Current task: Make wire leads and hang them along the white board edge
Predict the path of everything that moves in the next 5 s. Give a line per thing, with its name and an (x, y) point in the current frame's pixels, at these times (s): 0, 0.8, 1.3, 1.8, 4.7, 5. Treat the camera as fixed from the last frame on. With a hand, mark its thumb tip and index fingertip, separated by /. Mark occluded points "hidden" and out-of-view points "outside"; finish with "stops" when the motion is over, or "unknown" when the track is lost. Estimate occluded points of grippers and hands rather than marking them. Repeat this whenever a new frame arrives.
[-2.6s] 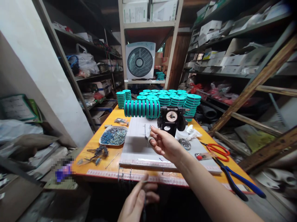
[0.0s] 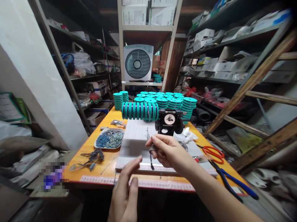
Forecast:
thin dark wire lead: (151, 160) (152, 163) (152, 162) (153, 162) (148, 208) (152, 205)
right hand: (152, 137)/(147, 145) (156, 145)/(153, 152) (156, 147)/(154, 153) (156, 145)/(151, 154) (152, 218)/(148, 217) (157, 214)/(153, 212)

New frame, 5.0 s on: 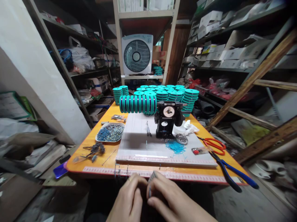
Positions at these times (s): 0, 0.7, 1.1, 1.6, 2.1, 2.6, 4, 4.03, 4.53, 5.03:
thin dark wire lead: (149, 192) (147, 146) (146, 192) (146, 195) (148, 196) (151, 139) (142, 172) (142, 171) hidden hidden
thin dark wire lead: hidden hidden hidden hidden hidden hidden (147, 128) (147, 128) (144, 126) (152, 159)
left hand: (144, 178)/(149, 172) (147, 144)/(149, 152) (146, 166)/(149, 176) (146, 171)/(151, 183) (148, 171)/(153, 168) (152, 134)/(154, 141) (146, 169)/(143, 176) (145, 169)/(143, 176) (134, 178)/(134, 164) (145, 157)/(148, 143)
right hand: (153, 201)/(150, 199) (150, 124)/(150, 134) (152, 122)/(153, 133) (151, 123)/(152, 134) (152, 122)/(155, 132) (150, 120)/(154, 130) (146, 165)/(144, 166) (147, 163)/(143, 163) (143, 121)/(142, 121) (154, 135)/(147, 144)

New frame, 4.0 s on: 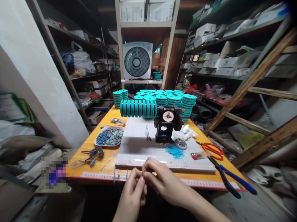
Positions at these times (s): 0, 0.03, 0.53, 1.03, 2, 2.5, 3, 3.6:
thin dark wire lead: (147, 133) (147, 133) (144, 130) (153, 164) (150, 167) (151, 167) (149, 166) (153, 163)
left hand: (146, 175)/(143, 182) (145, 174)/(143, 182) (134, 184)/(133, 169) (146, 162)/(149, 148) (150, 203)/(152, 221) unknown
right hand: (147, 170)/(144, 171) (147, 168)/(143, 168) (143, 125)/(141, 125) (155, 140)/(148, 149) (154, 146)/(155, 157) (155, 146)/(156, 157) (154, 146)/(156, 157) (156, 143)/(158, 154)

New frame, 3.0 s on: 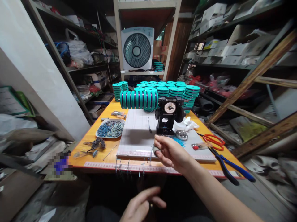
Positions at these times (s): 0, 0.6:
left hand: (150, 191)/(157, 179) (154, 150)/(156, 161)

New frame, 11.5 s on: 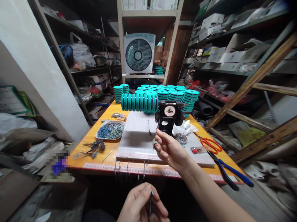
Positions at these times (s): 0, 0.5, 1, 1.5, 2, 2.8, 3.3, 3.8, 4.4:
thin dark wire lead: (151, 204) (149, 193) (155, 146) (153, 170) (149, 193) (142, 190) (135, 179) (137, 180) hidden
thin dark wire lead: (149, 128) (149, 128) (149, 128) (149, 128) (149, 128) (149, 128) (148, 126) (147, 149) (157, 157)
left hand: (153, 183)/(157, 197) (151, 188)/(157, 202) (154, 146)/(159, 146) (155, 160)/(159, 175) (150, 179)/(157, 187) (144, 179)/(144, 187) (137, 177)/(139, 179) (139, 185)/(136, 174) (144, 160)/(150, 148)
right hand: (157, 130)/(157, 142) (158, 130)/(160, 142) (156, 127)/(161, 139) (157, 127)/(160, 139) (156, 133)/(154, 143) (148, 156)/(144, 152) (150, 126)/(150, 122) (151, 125)/(149, 127) (156, 138)/(153, 151)

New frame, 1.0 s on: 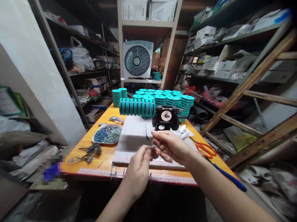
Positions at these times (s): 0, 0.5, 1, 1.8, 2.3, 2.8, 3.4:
thin dark wire lead: (151, 151) (150, 175) (145, 200) (138, 197) (132, 185) (133, 186) hidden
thin dark wire lead: (146, 132) (146, 132) (146, 132) (146, 132) (145, 130) (144, 154) (153, 162)
left hand: (151, 151)/(156, 151) (151, 165)/(155, 180) (146, 185)/(153, 193) (140, 185)/(140, 193) (134, 183)/(135, 185) (135, 192)/(133, 179) (141, 165)/(147, 153)
right hand: (153, 132)/(158, 145) (154, 132)/(157, 144) (153, 138)/(151, 148) (145, 161)/(141, 157) (148, 130)/(147, 126) (148, 130)/(146, 132) (153, 144)/(150, 156)

